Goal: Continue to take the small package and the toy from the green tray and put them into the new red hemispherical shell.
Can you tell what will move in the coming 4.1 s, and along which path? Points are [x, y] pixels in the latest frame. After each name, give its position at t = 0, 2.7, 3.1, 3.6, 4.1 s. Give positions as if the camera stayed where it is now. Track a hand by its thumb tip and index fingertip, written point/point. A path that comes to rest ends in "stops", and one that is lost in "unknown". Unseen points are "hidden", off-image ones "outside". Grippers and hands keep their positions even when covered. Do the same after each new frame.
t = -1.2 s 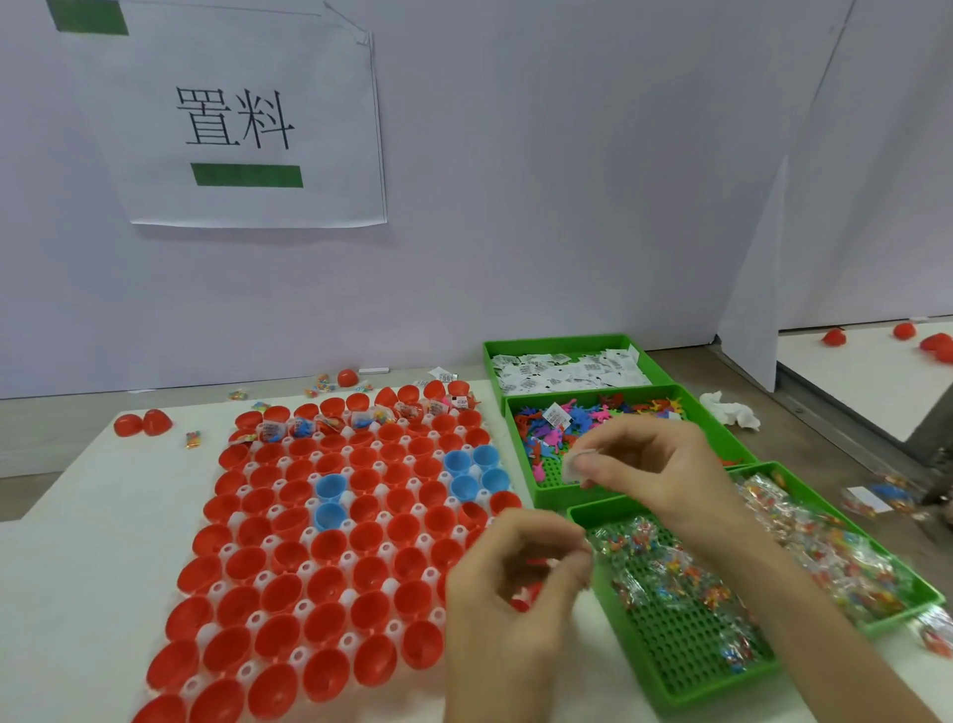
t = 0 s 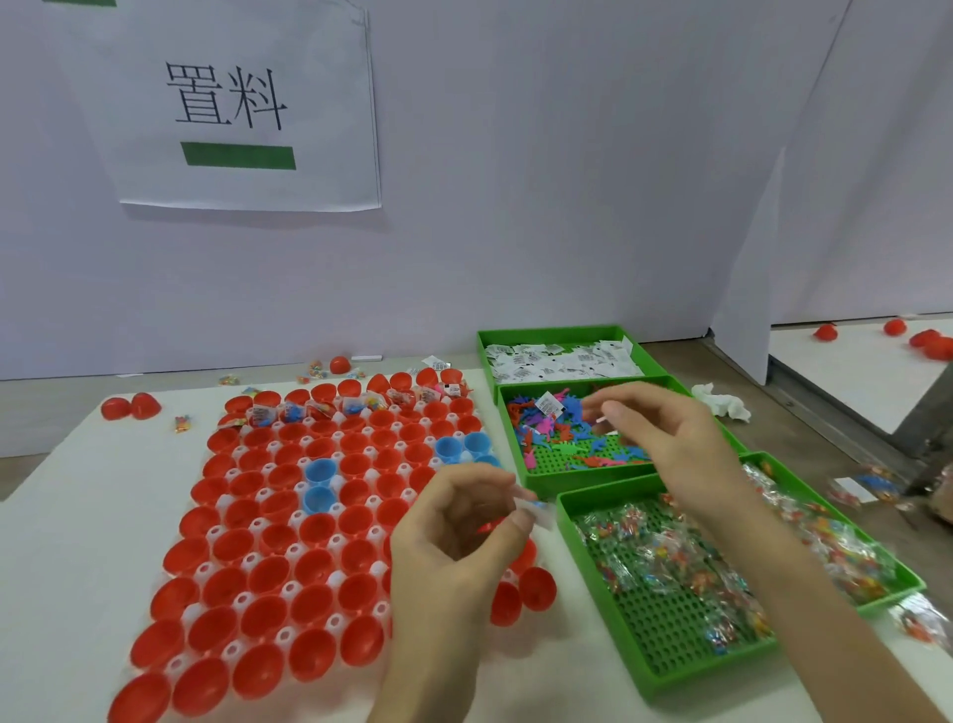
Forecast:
white paper slip: [536, 511] [510, 544] [495, 529] [486, 525] [482, 512]
small blue plastic toy: hidden hidden [564, 432] [483, 496] [476, 499]
left hand: [540, 513]/[523, 489] [493, 552]/[504, 538] [502, 527]/[480, 519] [500, 525]/[461, 508] [486, 530]/[466, 514]
right hand: [602, 406]/[583, 408] [629, 420]/[614, 417] [561, 453]/[554, 406] [497, 493]/[471, 486] [486, 524]/[478, 494]

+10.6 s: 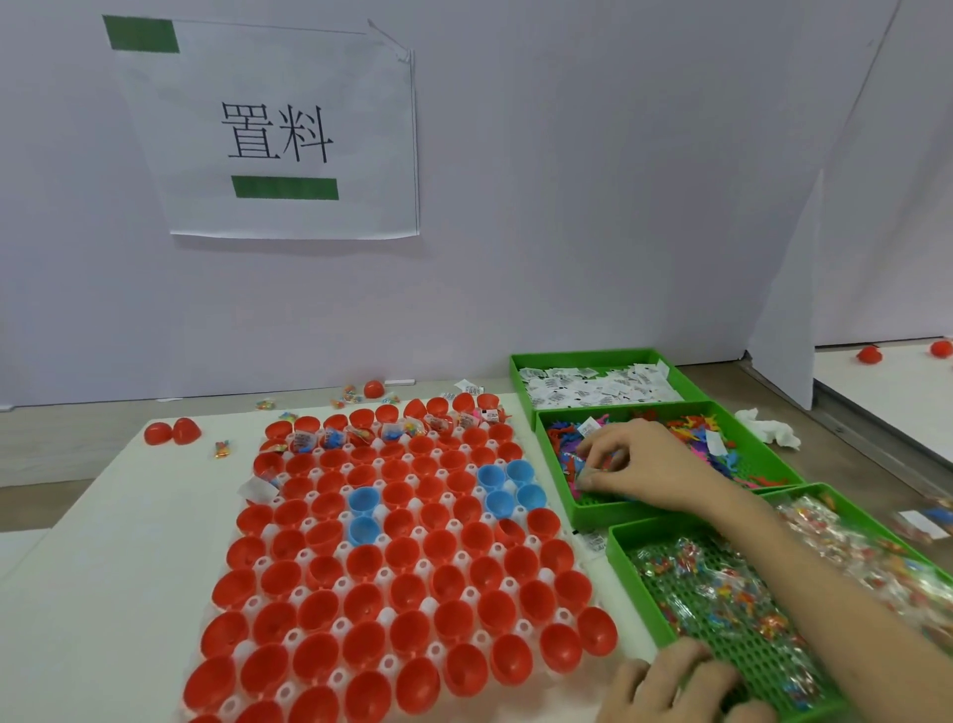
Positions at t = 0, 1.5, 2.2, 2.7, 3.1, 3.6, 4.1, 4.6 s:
small green toy with paper slip: hidden [614, 459] hidden hidden [617, 450] [578, 538] [572, 550] [600, 578]
right hand: [572, 480]/[583, 484] [611, 445]/[615, 450] [605, 473]/[614, 478] [606, 464]/[614, 471] [608, 475]/[606, 456] [582, 556]/[575, 536] [563, 560]/[586, 551] [591, 596]/[579, 532]

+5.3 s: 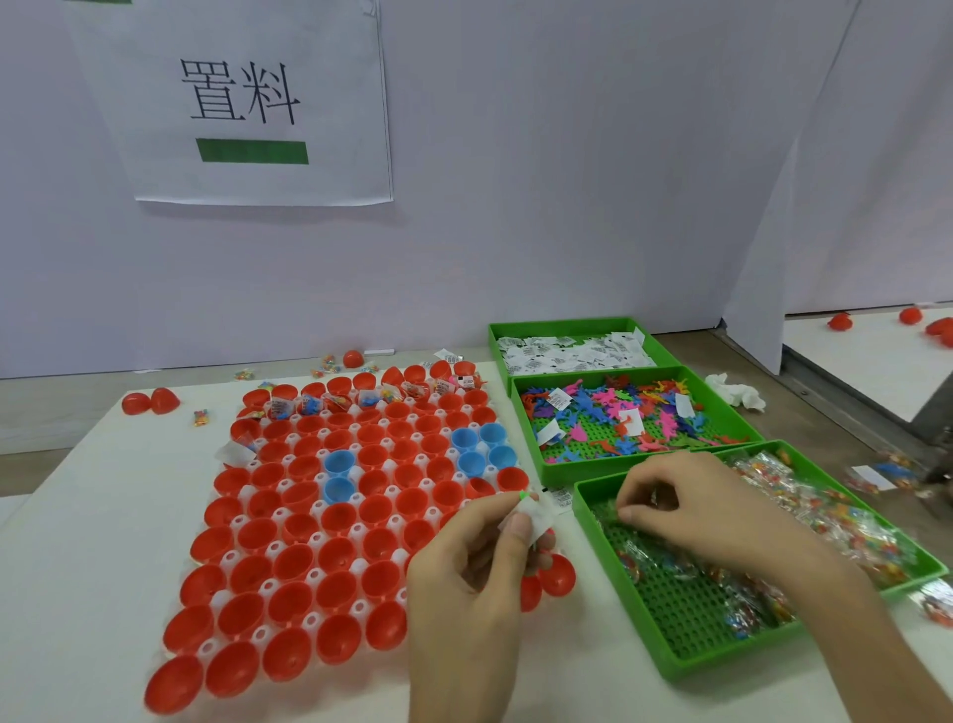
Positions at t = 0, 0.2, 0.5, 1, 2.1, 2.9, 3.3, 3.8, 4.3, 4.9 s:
small clear candy packet: [625, 514] [616, 465] [546, 492] [540, 523] hidden hidden hidden hidden hidden hidden
left hand: [524, 519]/[539, 500] [517, 515]/[534, 495] [530, 517]/[541, 483] [533, 519]/[510, 488] unknown
right hand: [614, 516]/[624, 523] [615, 456]/[609, 468] [536, 495]/[528, 485] [524, 521]/[519, 489] unknown

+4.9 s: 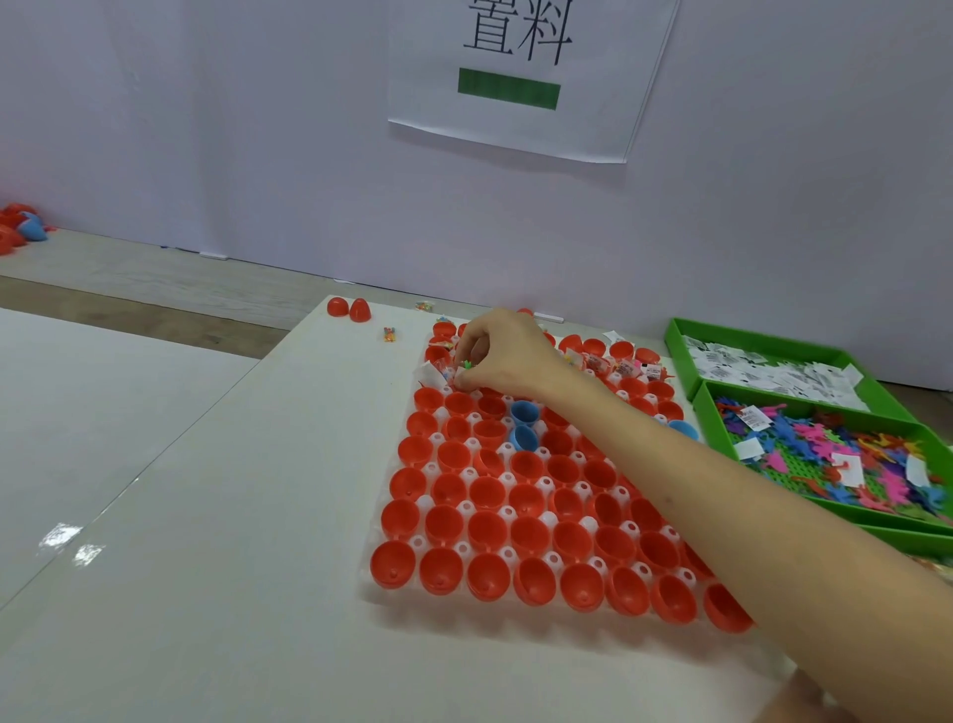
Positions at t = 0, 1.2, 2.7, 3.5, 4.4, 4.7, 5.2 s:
white printed paper slip: hidden hidden hidden hidden [854, 595] [897, 598] [793, 684]
small clear candy packet: hidden hidden hidden hidden hidden [901, 619] [877, 544]

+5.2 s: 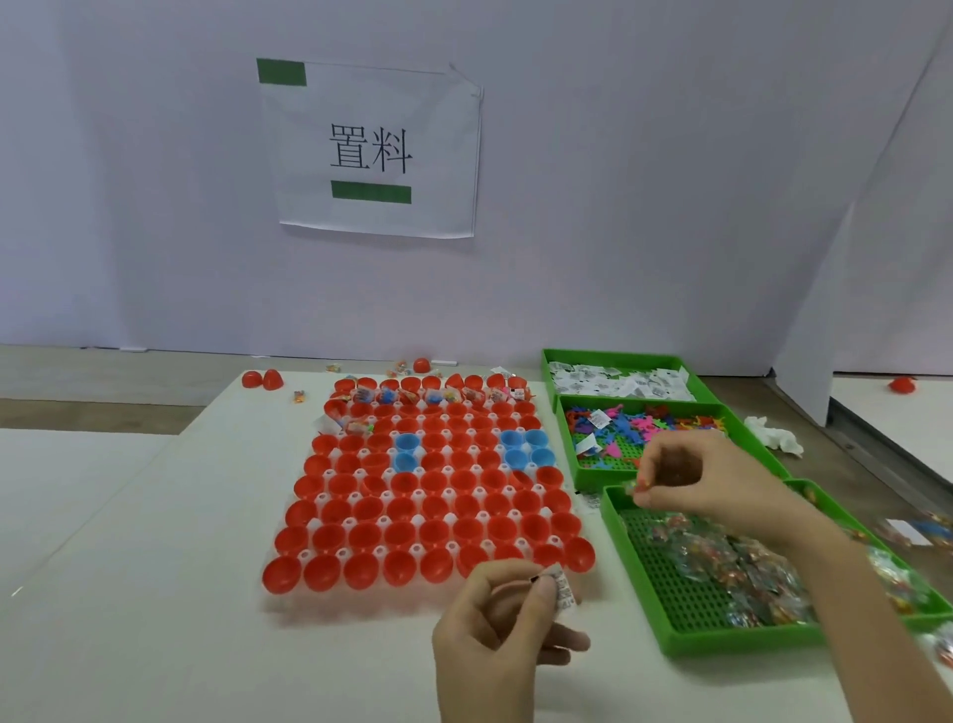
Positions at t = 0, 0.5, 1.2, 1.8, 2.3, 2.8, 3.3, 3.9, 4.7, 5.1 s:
white printed paper slip: [558, 589] [520, 582] [546, 591] [549, 592] [520, 584] [500, 576] [501, 586] [507, 564] [509, 579] [503, 575]
small clear candy packet: [634, 489] [525, 589] [555, 595] [558, 599] [529, 587] [509, 580] [513, 597] [514, 575] [518, 585] [514, 595]
small blue plastic toy: hidden hidden hidden hidden [556, 527] [536, 556] [512, 583] [509, 533] [502, 554] [499, 567]
left hand: [549, 592]/[551, 588] [503, 566]/[524, 553] [550, 604]/[570, 597] [552, 603]/[566, 593] [523, 593]/[537, 578] [504, 582]/[514, 564] [508, 588]/[517, 569] [504, 584]/[491, 539] [507, 589]/[503, 581] [505, 589]/[503, 584]
right hand: [630, 503]/[645, 491] [522, 578]/[518, 552] [609, 424]/[605, 423] [596, 443]/[602, 457] [539, 514]/[522, 495] [522, 542]/[513, 530] [502, 566]/[492, 554] [508, 523]/[502, 509] [498, 555]/[491, 535] [501, 577]/[489, 549]

